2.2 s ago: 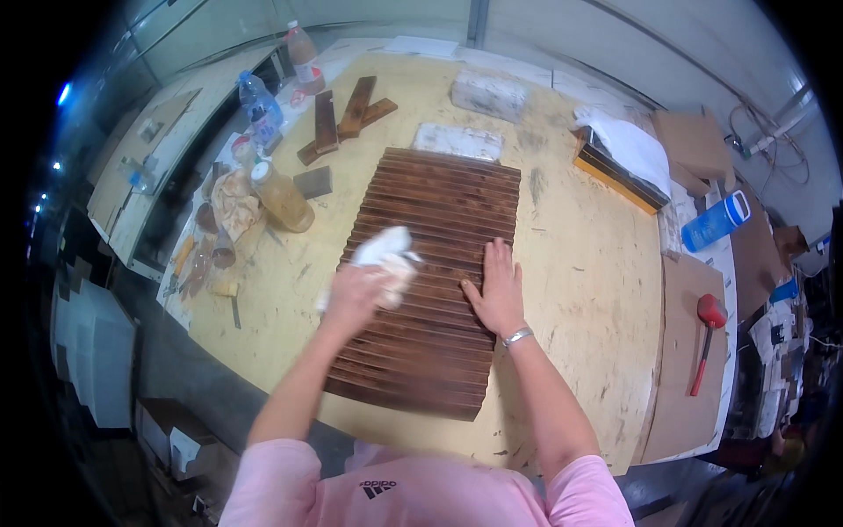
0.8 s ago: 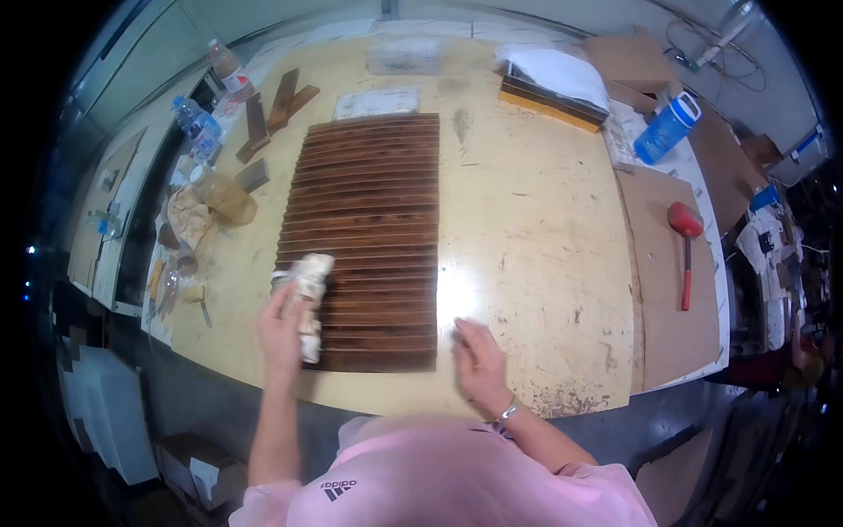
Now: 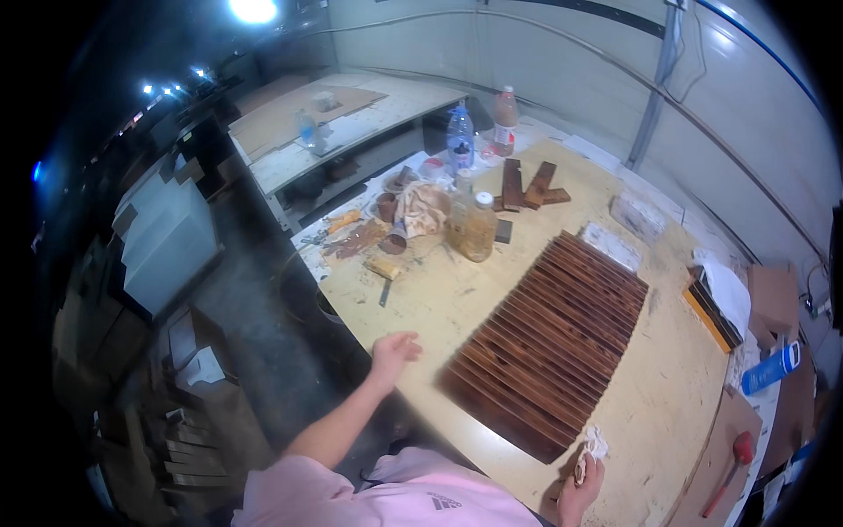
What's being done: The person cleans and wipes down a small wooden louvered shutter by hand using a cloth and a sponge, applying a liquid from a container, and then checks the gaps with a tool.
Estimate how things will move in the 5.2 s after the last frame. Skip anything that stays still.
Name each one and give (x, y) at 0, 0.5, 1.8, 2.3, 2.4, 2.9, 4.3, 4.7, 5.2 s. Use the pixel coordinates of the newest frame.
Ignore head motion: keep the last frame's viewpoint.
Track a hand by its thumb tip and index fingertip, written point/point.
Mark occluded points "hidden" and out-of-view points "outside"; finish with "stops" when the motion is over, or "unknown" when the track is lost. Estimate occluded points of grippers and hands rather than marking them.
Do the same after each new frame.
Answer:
stained white cloth: (591, 451) (560, 493) (548, 460) (607, 498) (608, 498) outside (570, 463) (537, 448) (555, 457)
yellow air blow gun: (342, 221) (342, 221) (476, 514) (507, 503) (511, 496) outside (443, 393) (409, 356) (451, 305)
dark wooden slat: (495, 418) (495, 418) (495, 418) (495, 418) (495, 418) (495, 418) (487, 433) (467, 420) (504, 417)
left hand: (408, 337)/(416, 333) (338, 242)/(337, 235) outside/(474, 508) (501, 515)/(490, 504) (504, 513)/(493, 502) outside (452, 417)/(435, 408) (418, 377)/(410, 376) (448, 323)/(440, 325)
right hand: (574, 478)/(589, 458) (538, 497)/(559, 483) (534, 471)/(552, 459) (583, 478)/(588, 473) (583, 478)/(587, 473) (631, 516)/(634, 505) (532, 448)/(533, 441) (494, 441)/(497, 431) (507, 439)/(520, 425)

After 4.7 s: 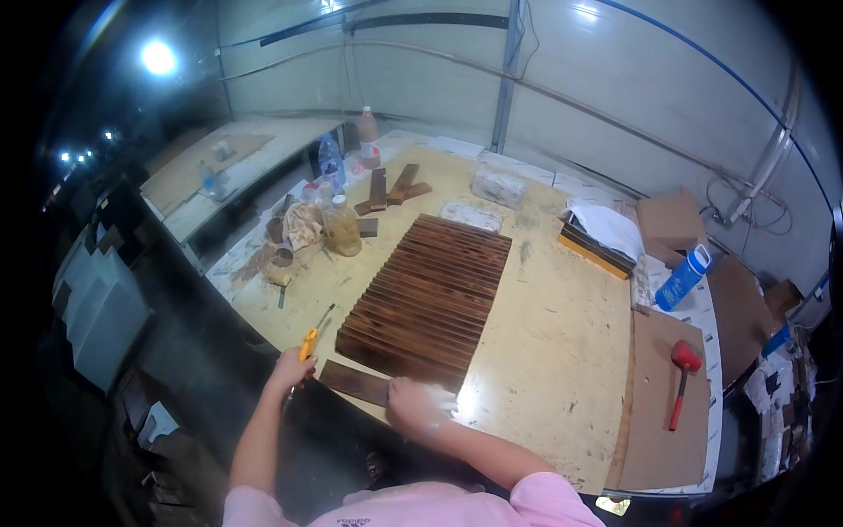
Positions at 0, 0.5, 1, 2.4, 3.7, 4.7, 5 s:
stained white cloth: (440, 399) (454, 399) (453, 396) (450, 398) (442, 400) (392, 369) (365, 321)
yellow air blow gun: (308, 344) (335, 296) (324, 315) (328, 412) (227, 288) (237, 260) (240, 253)
dark wooden slat: (369, 387) (394, 374) stops
left hand: (317, 358)/(312, 361) (336, 312)/(331, 315) (326, 329)/(319, 333) (321, 424)/(314, 415) (231, 302)/(222, 296) (250, 252)/(251, 246) (342, 341)/(355, 318)
right hand: (396, 400)/(397, 391) (404, 393)/(410, 377) (416, 388)/(417, 350) (414, 388)/(415, 347) (420, 389)/(417, 353) (400, 357)/(402, 335) (349, 315)/(369, 302)

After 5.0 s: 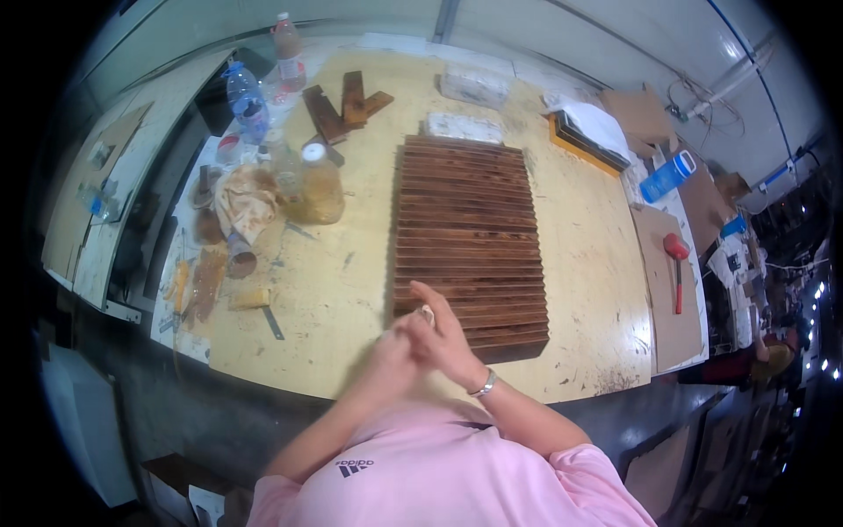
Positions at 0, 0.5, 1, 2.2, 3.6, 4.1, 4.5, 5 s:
stained white cloth: (427, 316) (521, 284) (503, 288) (484, 262) (389, 283) stops
left hand: (411, 354)/(411, 318) (489, 295)/(505, 276) (458, 312)/(468, 289) (444, 280)/(447, 265) (369, 337)/(359, 322) (400, 339)/(378, 312) (404, 335)/(394, 321) (403, 332)/(385, 327)
right hand: (413, 323)/(419, 289) (495, 290)/(508, 257) (488, 291)/(507, 255) (500, 293)/(516, 256) (510, 362)/(536, 306) (515, 354)/(535, 309) (525, 358)/(527, 332) (526, 353)/(527, 327)

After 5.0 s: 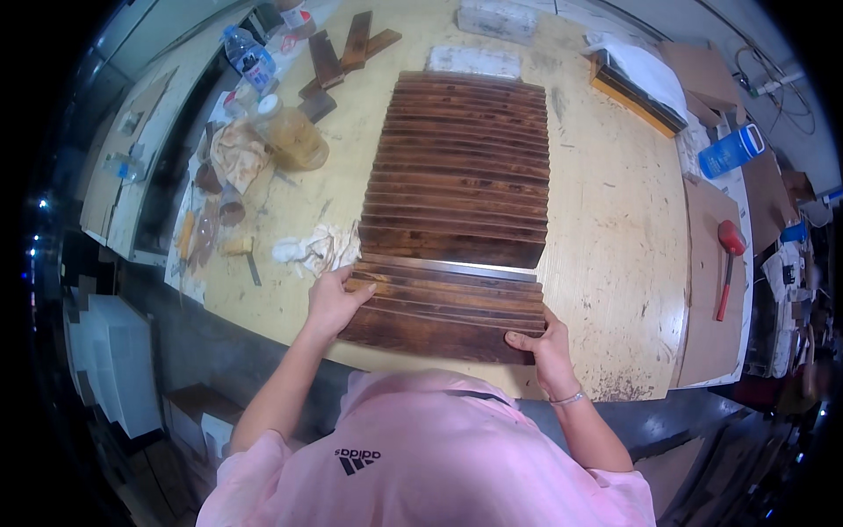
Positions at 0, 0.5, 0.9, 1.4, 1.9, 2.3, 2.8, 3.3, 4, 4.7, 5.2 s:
yellow sanding sponge: (237, 245) (237, 245) (237, 245) (237, 245) (237, 245) (240, 247) (288, 244) (448, 281) (432, 276) (427, 281) (367, 250)
dark wooden slat: (435, 340) (438, 344) (437, 347) (436, 313) (428, 322) (428, 322) (428, 322) (450, 342) (460, 310) (461, 310) (446, 311)
bunch of dark wooden slats: (444, 300) (446, 301) (448, 302) (449, 273) stops
left hand: (372, 288)/(360, 280) (371, 290)/(350, 265) (374, 287)/(363, 262) (362, 247)/(355, 231) (300, 246)/(292, 223) (226, 254)/(224, 244) (284, 260)/(278, 240) (426, 290)/(443, 271) (412, 283)/(432, 268) (392, 284)/(411, 271) (359, 263)/(355, 236)
right hand: (505, 336)/(518, 303) (502, 338)/(538, 289) (517, 309)/(539, 276) (520, 274)/(551, 246) (471, 266)/(497, 220) (474, 267)/(499, 221) (459, 321)/(483, 260) (453, 359)/(451, 324) (463, 322)/(482, 262) (464, 320)/(485, 261) (492, 314)/(542, 259)

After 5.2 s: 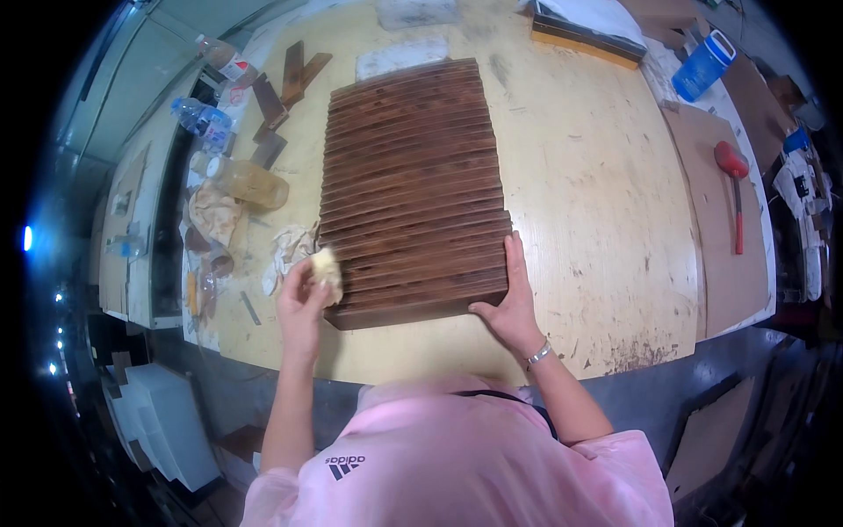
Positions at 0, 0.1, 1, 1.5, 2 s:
yellow sanding sponge: (325, 273) (367, 274) (504, 272) (387, 172) (345, 129)
left hand: (327, 286)/(319, 261) (360, 291)/(356, 266) (475, 276)/(491, 253) (385, 191)/(384, 179) (352, 143)/(346, 135)
right hand: (474, 305)/(512, 236) (473, 305)/(515, 237) (465, 307)/(511, 245) (464, 311)/(511, 248) (463, 318)/(510, 251)

